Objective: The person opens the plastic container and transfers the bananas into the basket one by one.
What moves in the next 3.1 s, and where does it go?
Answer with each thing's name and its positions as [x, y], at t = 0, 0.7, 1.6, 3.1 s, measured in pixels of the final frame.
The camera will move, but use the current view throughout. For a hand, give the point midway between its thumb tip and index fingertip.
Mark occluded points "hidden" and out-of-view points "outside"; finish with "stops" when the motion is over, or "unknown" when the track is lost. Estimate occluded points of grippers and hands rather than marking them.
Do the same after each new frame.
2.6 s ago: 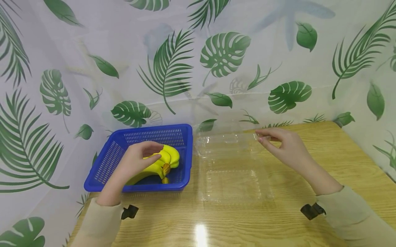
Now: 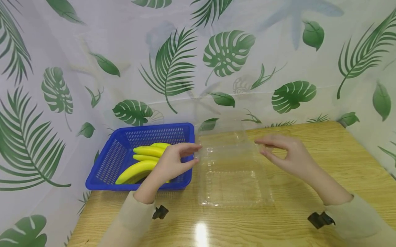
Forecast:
left hand: [206, 152] [208, 169] [211, 182] [212, 182]
right hand: [260, 145] [262, 168] [263, 181] [258, 178]

